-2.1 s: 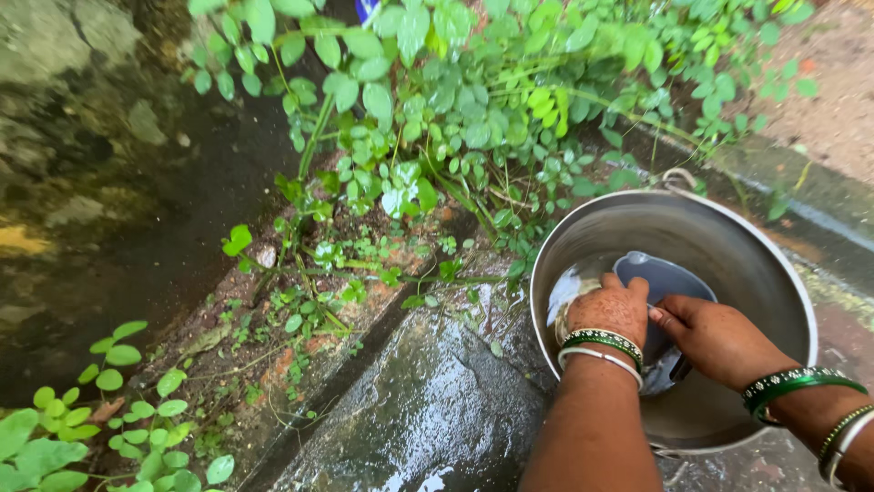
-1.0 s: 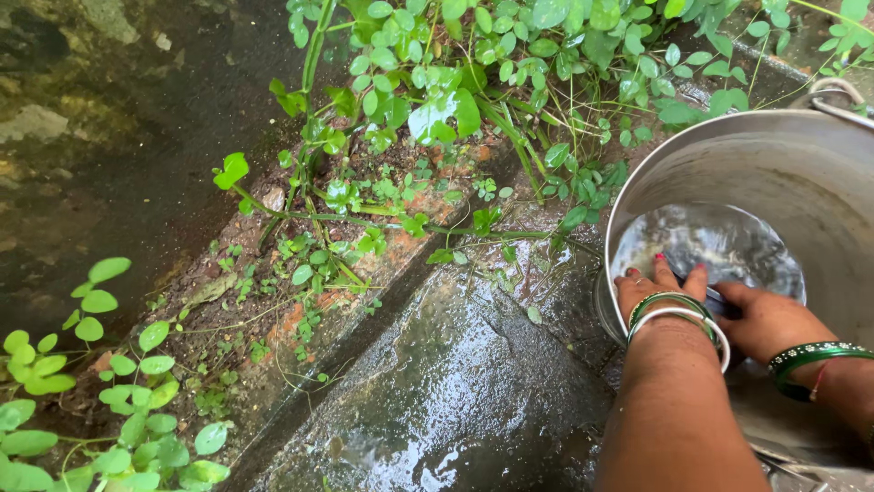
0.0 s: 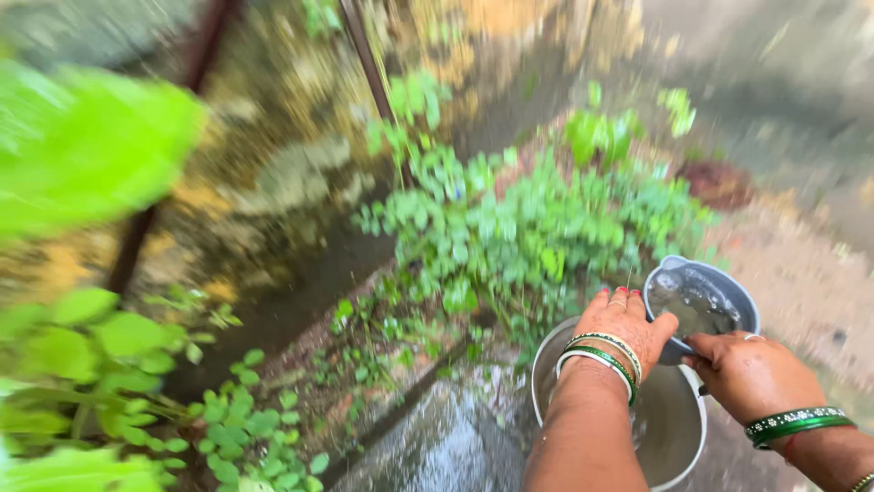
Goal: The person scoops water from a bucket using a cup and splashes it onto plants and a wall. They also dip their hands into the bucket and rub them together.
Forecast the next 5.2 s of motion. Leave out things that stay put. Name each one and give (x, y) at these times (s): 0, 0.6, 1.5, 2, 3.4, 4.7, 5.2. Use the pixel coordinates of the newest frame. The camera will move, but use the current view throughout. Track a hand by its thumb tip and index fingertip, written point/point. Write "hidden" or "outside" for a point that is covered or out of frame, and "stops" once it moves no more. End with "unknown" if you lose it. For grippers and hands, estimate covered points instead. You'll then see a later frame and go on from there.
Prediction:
gray plastic mug with handle: (696, 309) (730, 86) outside outside outside outside outside
left hand: (644, 345)/(655, 322) (704, 126)/(686, 107) outside outside outside unknown
right hand: (690, 362)/(692, 350) (722, 127)/(716, 114) outside outside outside outside outside

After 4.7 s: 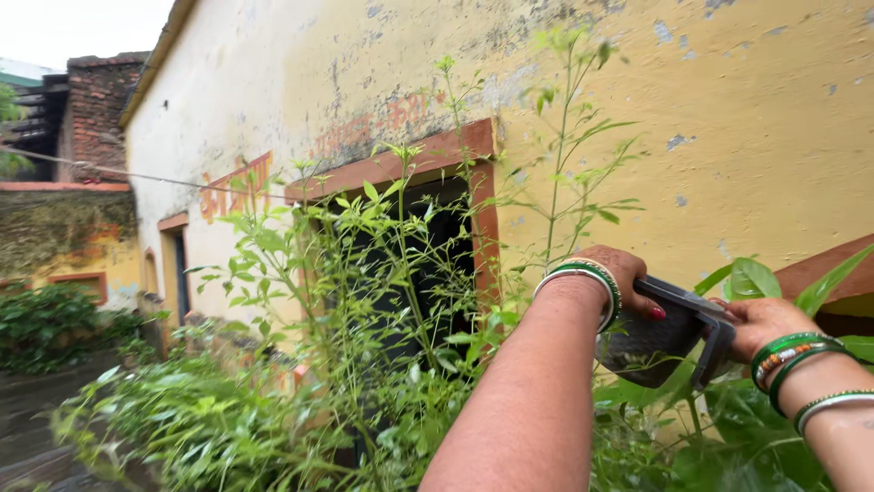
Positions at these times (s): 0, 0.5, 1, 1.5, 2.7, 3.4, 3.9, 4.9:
gray plastic mug with handle: (651, 332) (768, 288) (833, 280) (859, 272) outside (788, 231) (722, 223) (853, 229)
left hand: (662, 321)/(636, 288) (771, 274)/(732, 234) (840, 261)/(808, 224) (872, 258)/(849, 223) outside (807, 207)/(765, 181) (734, 198)/(690, 178) (790, 227)/(773, 233)
right hand: (732, 301)/(714, 296) outside outside outside outside (861, 213)/(845, 220) (810, 157)/(775, 161) (813, 193)/(867, 165)

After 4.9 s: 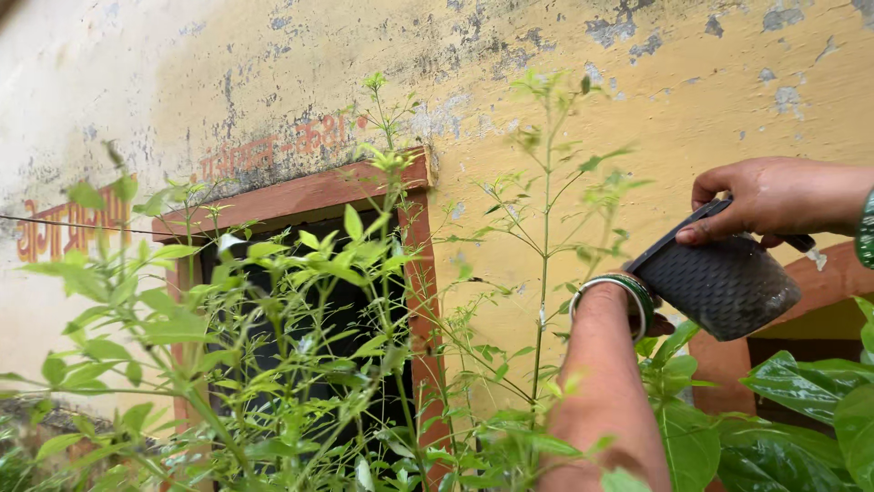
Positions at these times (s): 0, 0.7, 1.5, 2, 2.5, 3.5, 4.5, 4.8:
gray plastic mug with handle: (713, 273) (793, 291) (679, 296) (511, 263) (352, 212) (144, 239) (297, 270) (355, 290)
left hand: (662, 271)/(646, 274) (661, 282)/(650, 283) (568, 285)/(562, 283) (454, 264)/(452, 260) (285, 231)/(286, 226) (141, 252)/(144, 238) (263, 254)/(308, 267) (333, 296)/(373, 302)
right hand: (682, 243)/(713, 218) (775, 256)/(796, 230) (668, 258)/(698, 249) (517, 220)/(542, 224) (363, 159)/(389, 165) (133, 188)/(181, 193) (274, 241)/(316, 239) (334, 263)/(363, 265)

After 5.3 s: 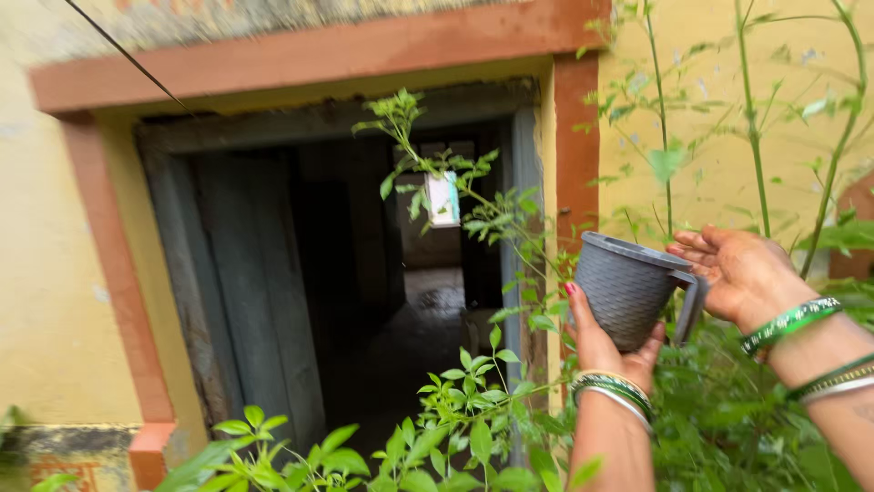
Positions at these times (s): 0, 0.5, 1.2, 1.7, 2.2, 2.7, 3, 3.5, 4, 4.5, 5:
gray plastic mug with handle: (628, 290) (629, 305) (646, 290) (685, 285) (640, 282) (596, 286) (604, 288) (645, 279) (653, 268) (691, 254) (674, 247)
left hand: (564, 286)/(588, 293) (580, 279)/(569, 300) (576, 283)/(618, 288) (628, 256)/(615, 288) (576, 282)/(606, 291) (540, 286)/(569, 290) (554, 273)/(546, 303) (590, 264)/(586, 286) (589, 273)/(617, 287) (631, 235)/(623, 267) (621, 232)/(606, 263)
right hand: (706, 228)/(689, 233) (696, 295)/(680, 291) (707, 238)/(690, 244) (729, 262)/(723, 267) (775, 214)/(786, 213) (647, 221)/(632, 220) (659, 251)/(642, 252) (709, 274)/(693, 268) (822, 178)/(807, 198) (721, 229)/(713, 233) (704, 239)/(689, 238)

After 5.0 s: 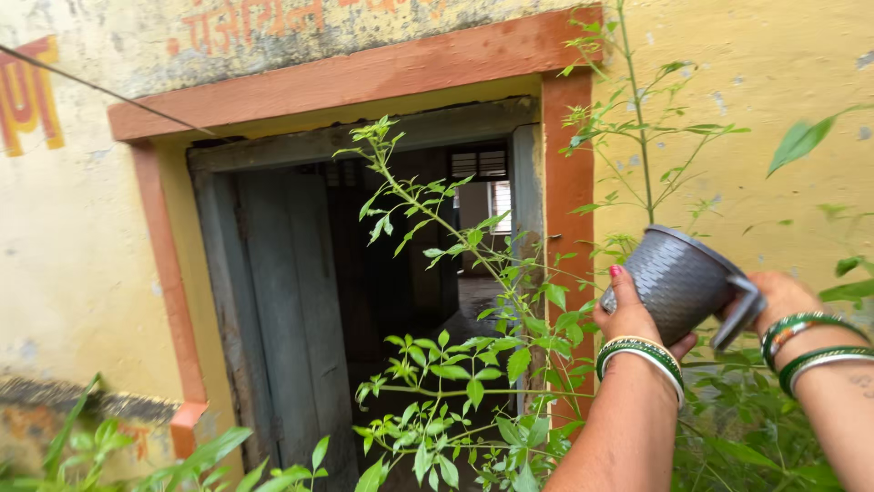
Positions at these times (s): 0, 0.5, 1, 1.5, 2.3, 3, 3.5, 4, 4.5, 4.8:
gray plastic mug with handle: (672, 284) (589, 280) (435, 274) (253, 299) (59, 364) (11, 406) outside outside outside outside
left hand: (612, 266)/(603, 296) (523, 279)/(541, 302) (367, 272)/(401, 288) (158, 305)/(220, 313) outside/(28, 370) outside outside outside outside outside
right hand: (729, 274)/(713, 272) (619, 233)/(604, 239) (487, 226)/(472, 228) (328, 237)/(310, 241) (129, 306)/(112, 310) (95, 348)/(84, 349) (57, 387)/(49, 387) (50, 390)/(36, 392) (86, 413)/(71, 414) (96, 416)/(81, 420)

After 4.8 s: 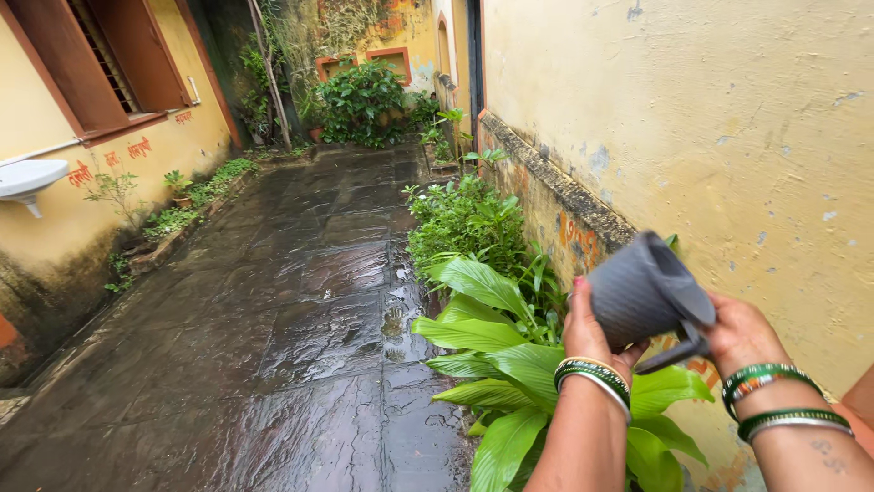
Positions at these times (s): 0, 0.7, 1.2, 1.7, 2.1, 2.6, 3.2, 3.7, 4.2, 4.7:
gray plastic mug with handle: (645, 292) (629, 282) (664, 290) (653, 277) (651, 269) (634, 276) (637, 246) (614, 245) (595, 249) (598, 248)
left hand: (577, 278)/(597, 285) (556, 288)/(595, 285) (612, 272)/(606, 275) (580, 288)/(616, 283) (580, 275)/(617, 276) (584, 257)/(583, 267) (565, 240)/(601, 249) (542, 249)/(585, 250) (531, 242)/(568, 250) (548, 224)/(565, 251)
right hand: (702, 288)/(686, 284) (690, 252)/(679, 240) (711, 288)/(697, 291) (690, 269)/(683, 271) (705, 268)/(692, 269) (695, 263)/(676, 258) (732, 246)/(727, 242) (720, 222)/(710, 219) (669, 218)/(650, 216) (673, 247)/(659, 242)

